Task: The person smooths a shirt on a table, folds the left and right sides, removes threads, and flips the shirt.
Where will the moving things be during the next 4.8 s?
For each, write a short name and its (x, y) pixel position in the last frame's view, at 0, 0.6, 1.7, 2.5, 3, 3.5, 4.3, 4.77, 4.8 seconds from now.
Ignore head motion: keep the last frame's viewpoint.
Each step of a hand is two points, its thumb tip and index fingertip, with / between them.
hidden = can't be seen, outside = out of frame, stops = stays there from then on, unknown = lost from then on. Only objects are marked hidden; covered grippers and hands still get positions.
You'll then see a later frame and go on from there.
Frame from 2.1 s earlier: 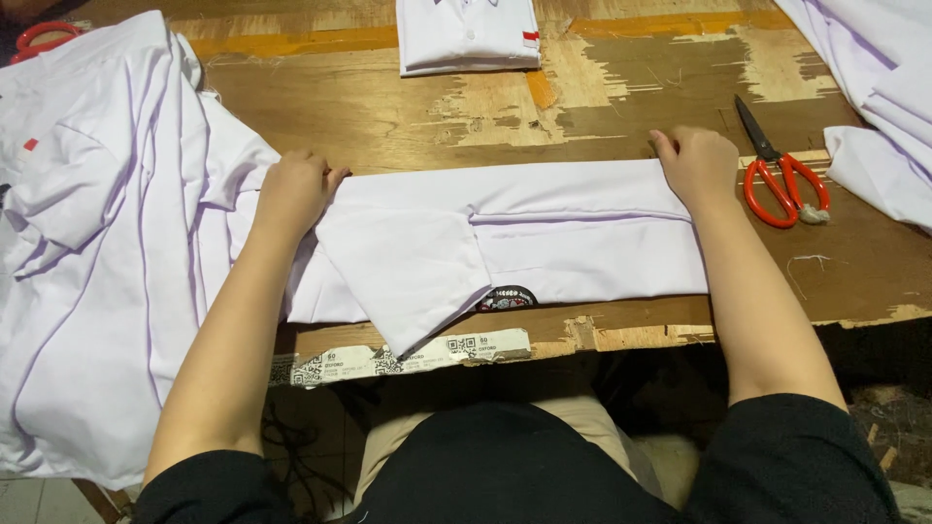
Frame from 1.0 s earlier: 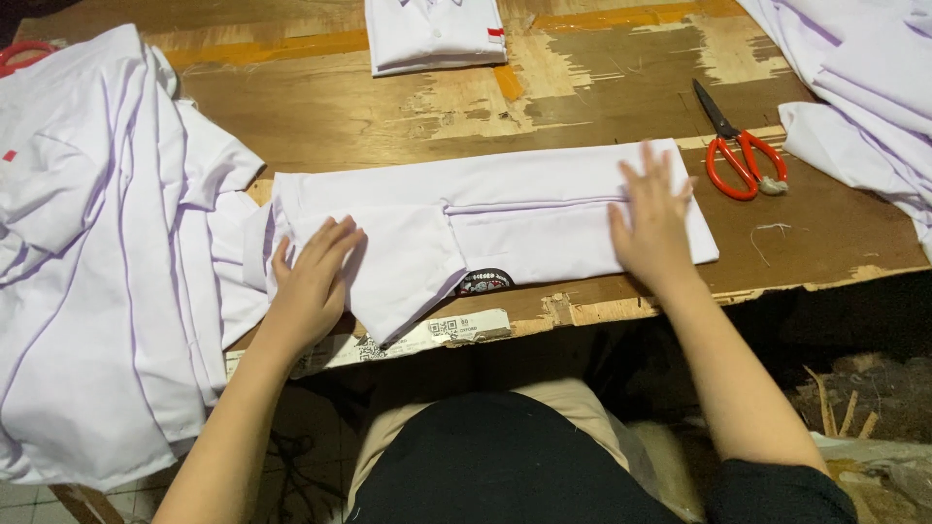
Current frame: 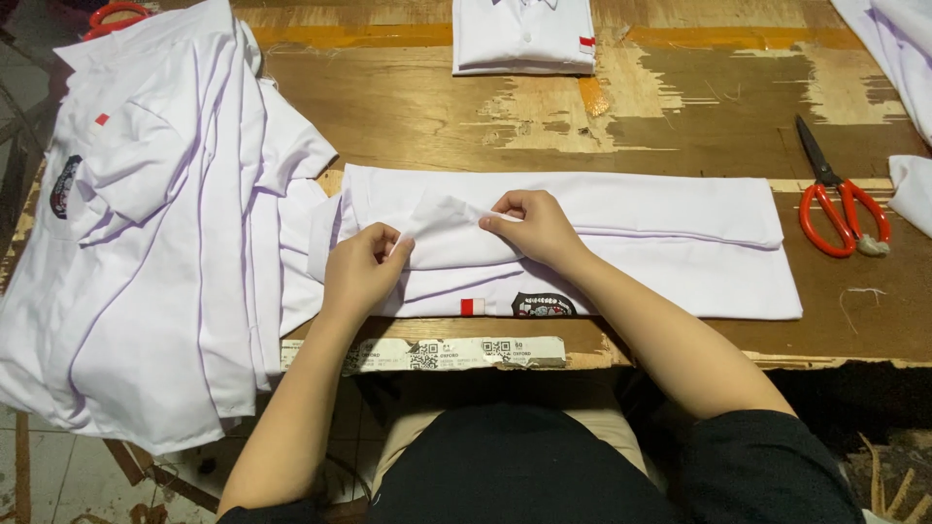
white button-up shirt with badge: (561, 245) (558, 245) (552, 244) (535, 250) (540, 245) (537, 249) (560, 263) (550, 258) (550, 257)
left hand: (408, 247)/(402, 249) (457, 254)/(458, 221) (411, 323)/(413, 283) (426, 271)/(392, 227) (429, 275)/(397, 229) (413, 283)/(383, 235) (444, 273)/(417, 223) (375, 276)/(344, 243) (374, 276)/(345, 244)
right hand: (486, 220)/(489, 218) (460, 267)/(462, 221) (420, 309)/(428, 310) (373, 165)/(376, 133) (354, 178)/(336, 129) (546, 196)/(577, 145) (704, 222)/(751, 189) (781, 240)/(792, 221) (792, 245)/(798, 231)

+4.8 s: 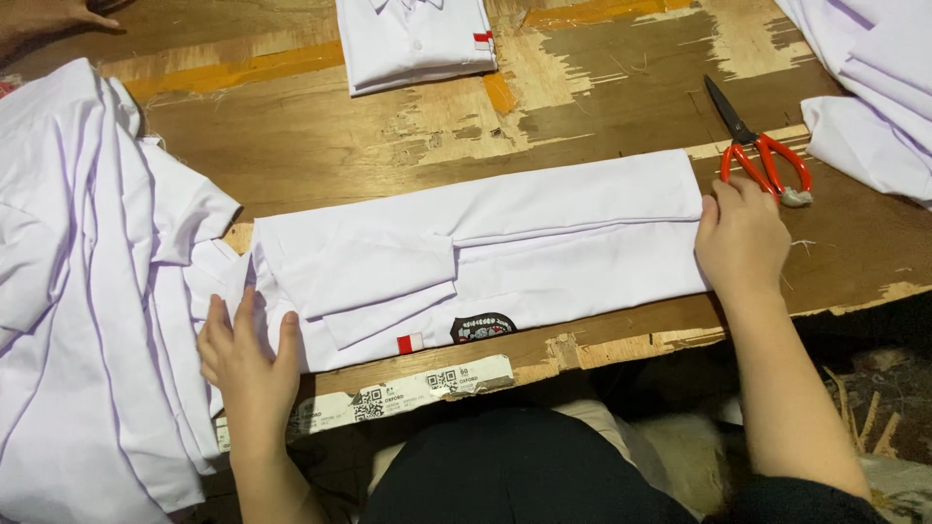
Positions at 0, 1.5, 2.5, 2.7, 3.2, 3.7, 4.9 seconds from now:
white button-up shirt with badge: (473, 262) (423, 266) (419, 268) (421, 260) (408, 257) (410, 257) (417, 254)
left hand: (290, 321)/(253, 292) (563, 114)/(567, 153) (575, 173)/(580, 160) (552, 144)/(566, 129) (533, 211)/(515, 183) (513, 183)/(505, 149) (613, 221)/(599, 179)
right hand: (711, 201)/(715, 185) (549, 234)/(548, 205) (597, 315)/(582, 282) (580, 237)/(574, 222) (563, 225)/(561, 215) (557, 238)/(558, 218) (569, 277)/(577, 234)

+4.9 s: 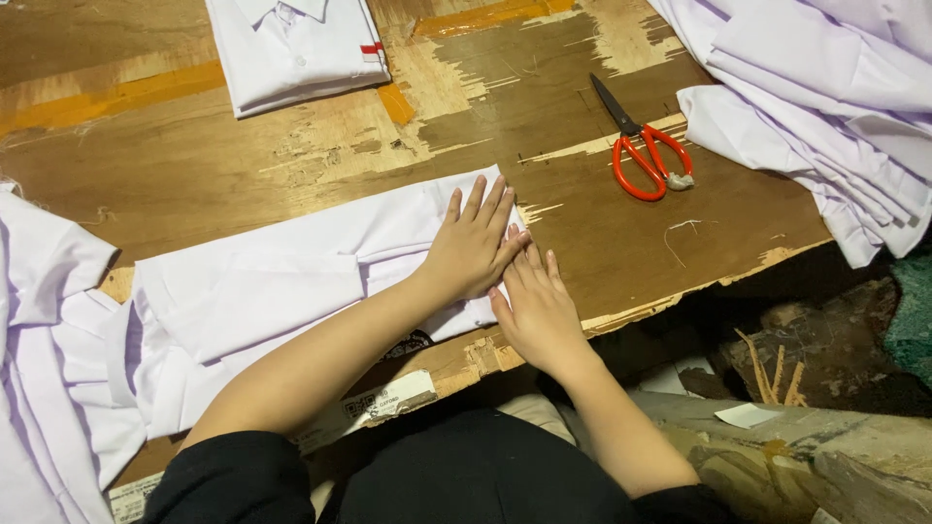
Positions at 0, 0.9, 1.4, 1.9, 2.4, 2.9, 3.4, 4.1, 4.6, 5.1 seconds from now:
white button-up shirt with badge: (335, 291) (340, 281) (259, 303) (218, 302) (247, 282) (262, 289) (370, 284) (381, 275) (377, 274) (369, 275)
left hand: (526, 237)/(511, 196) (481, 240)/(453, 216) (320, 233)/(411, 246) (144, 287)/(181, 306) (190, 298)/(173, 277) (173, 320)/(151, 287) (325, 227)/(338, 196) (346, 370)/(337, 368) (314, 321)/(320, 324) (300, 319)/(274, 312)
right hand: (494, 295)/(497, 250) (480, 220)/(485, 214) (313, 206)/(323, 199) (98, 300)/(131, 295) (191, 183)/(206, 179) (282, 209)/(294, 214) (461, 326)/(454, 321) (477, 308)/(473, 300) (479, 285)/(471, 288) (487, 301)/(481, 305)

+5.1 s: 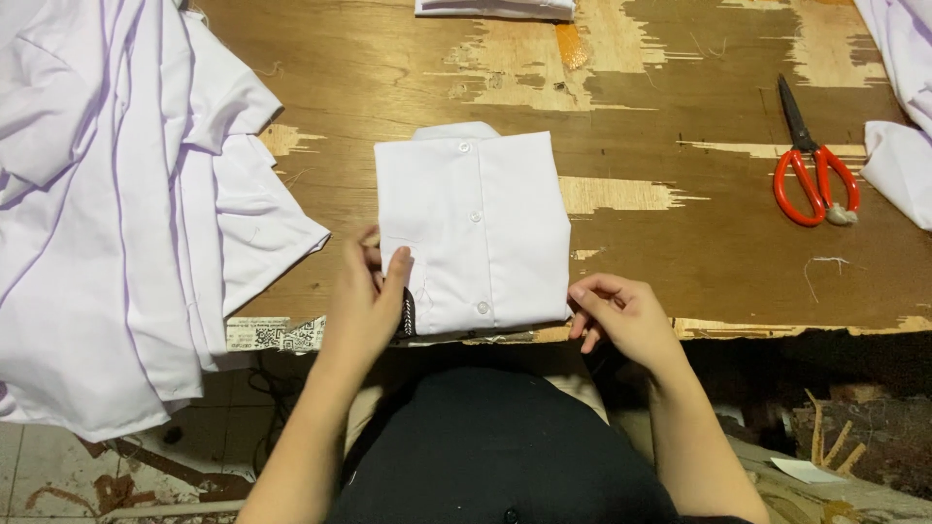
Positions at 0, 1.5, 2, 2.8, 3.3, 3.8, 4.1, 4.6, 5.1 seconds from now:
white button-up shirt with badge: (473, 230) (464, 222) (458, 222) (469, 223) (471, 213) (471, 218) (473, 219) (471, 211) (472, 201)
left hand: (402, 250)/(375, 235) (392, 306)/(346, 260) (396, 314)/(357, 260) (422, 193)/(388, 151) (416, 132)/(401, 124) (408, 140)/(396, 136) (407, 139)/(397, 134) (397, 123)/(390, 118) (396, 118)/(388, 106)
right hand: (575, 294)/(566, 295) (437, 276)/(433, 223) (436, 274)/(426, 219) (493, 171)/(512, 125) (480, 116)/(498, 117) (479, 121)/(496, 121) (493, 130)/(503, 123) (496, 107)/(503, 103) (484, 109)/(490, 101)

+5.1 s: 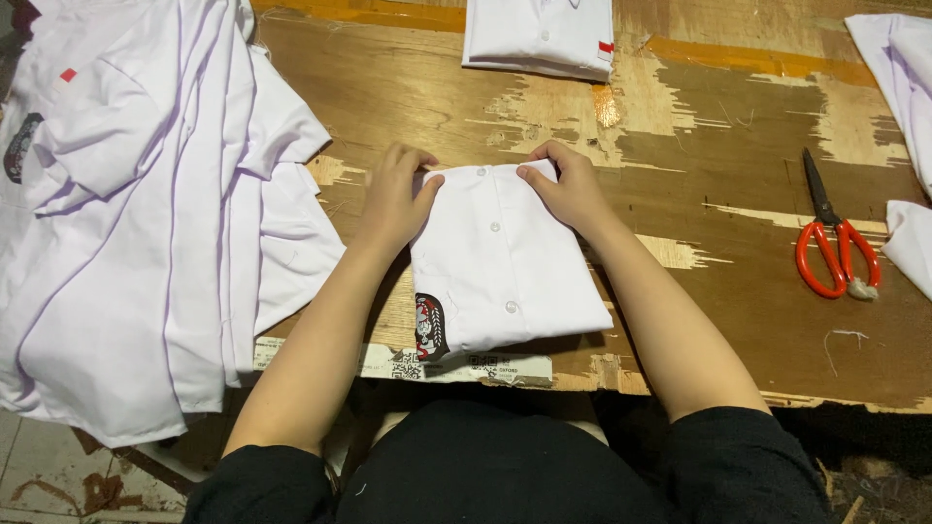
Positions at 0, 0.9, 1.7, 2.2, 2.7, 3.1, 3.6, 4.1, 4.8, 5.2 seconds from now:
left hand: (441, 177)/(434, 166) (530, 226)/(537, 196) (528, 329)/(535, 279) (455, 308)/(446, 260) (413, 324)/(409, 270) (419, 307)/(426, 296) (237, 290)/(246, 280) (417, 323)/(413, 286) (395, 286)/(405, 278) (425, 301)/(423, 280)
right hand: (523, 174)/(529, 167) (590, 341)/(574, 334) (511, 305)/(506, 260) (511, 313)/(514, 259) (510, 314)/(515, 262) (511, 313)/(514, 259) (524, 313)/(517, 267) (499, 325)/(495, 287) (517, 316)/(515, 279) (436, 381)/(422, 299)

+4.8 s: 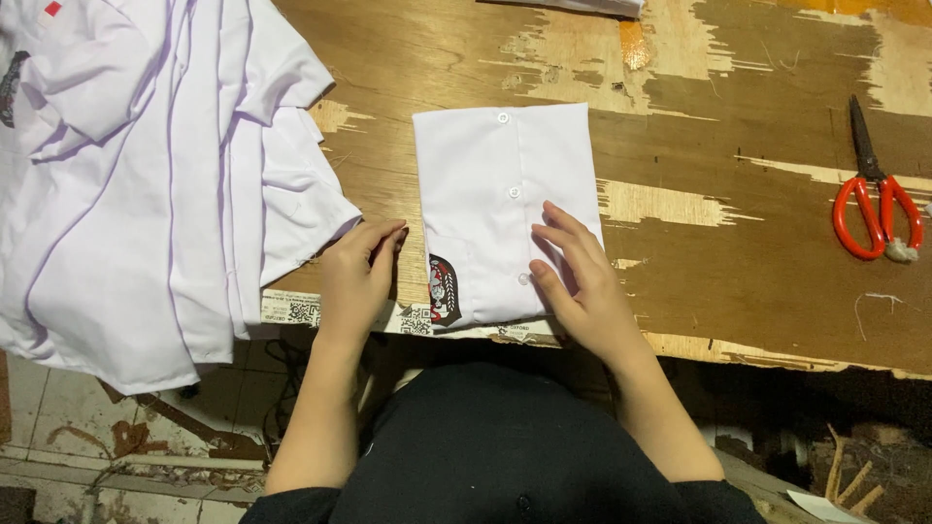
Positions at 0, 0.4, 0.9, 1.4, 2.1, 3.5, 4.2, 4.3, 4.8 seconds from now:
white button-up shirt with badge: (510, 215) (513, 211) (530, 214) (536, 213) (535, 215) (549, 203) (547, 201) (546, 203) (536, 207)
left hand: (401, 237)/(411, 230) (432, 254)/(430, 233) (391, 233)/(395, 232) (542, 230)/(544, 178) (540, 190)/(518, 130) (464, 235)/(423, 186) (525, 236)/(498, 180) (528, 215)/(496, 154) (519, 146)/(493, 96)
right hand: (528, 268)/(527, 230) (443, 334)/(428, 251) (463, 331)/(460, 248) (543, 235)/(540, 175) (547, 170)/(552, 126) (629, 244)/(665, 198) (672, 208)/(714, 180) (678, 188)/(726, 149) (616, 133)/(649, 103)

